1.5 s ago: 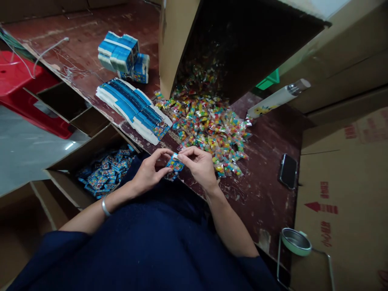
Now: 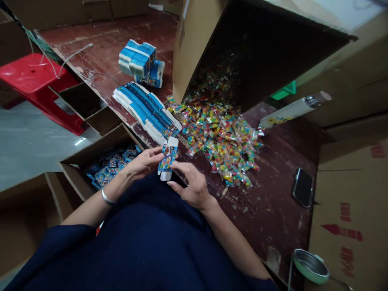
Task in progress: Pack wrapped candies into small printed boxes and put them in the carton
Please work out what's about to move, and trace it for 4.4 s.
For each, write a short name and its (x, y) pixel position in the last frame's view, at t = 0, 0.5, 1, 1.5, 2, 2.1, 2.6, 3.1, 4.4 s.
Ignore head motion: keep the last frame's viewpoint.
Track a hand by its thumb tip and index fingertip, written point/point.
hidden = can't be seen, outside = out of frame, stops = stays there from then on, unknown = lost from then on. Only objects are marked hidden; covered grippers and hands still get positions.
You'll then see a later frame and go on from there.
small blue printed box: (168, 158) (176, 165) (180, 163) (177, 170) (175, 170) (174, 170) (174, 186) (172, 165) (182, 171)
left hand: (167, 155)/(174, 153) (180, 167)/(179, 164) (180, 168)/(173, 148) (178, 170)/(169, 157) (175, 170)/(174, 155) (175, 172)/(177, 154) (174, 185)/(175, 171) (168, 170)/(169, 164) (183, 172)/(176, 156)
right hand: (170, 179)/(170, 164) (182, 163)/(190, 156) (184, 159)/(189, 150) (183, 159)/(186, 158) (179, 155)/(184, 159) (178, 156)/(183, 160) (196, 154)/(196, 149) (198, 151)/(193, 150) (186, 159)/(188, 159)

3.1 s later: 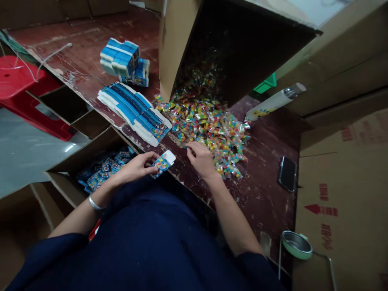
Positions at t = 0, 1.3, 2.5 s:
small blue printed box: (162, 164) (172, 170) (162, 169)
left hand: (160, 170)/(161, 163) (174, 170)/(166, 154) (165, 169)/(167, 156)
right hand: (189, 148)/(184, 147) (176, 157)/(178, 157) (170, 159)/(169, 161)

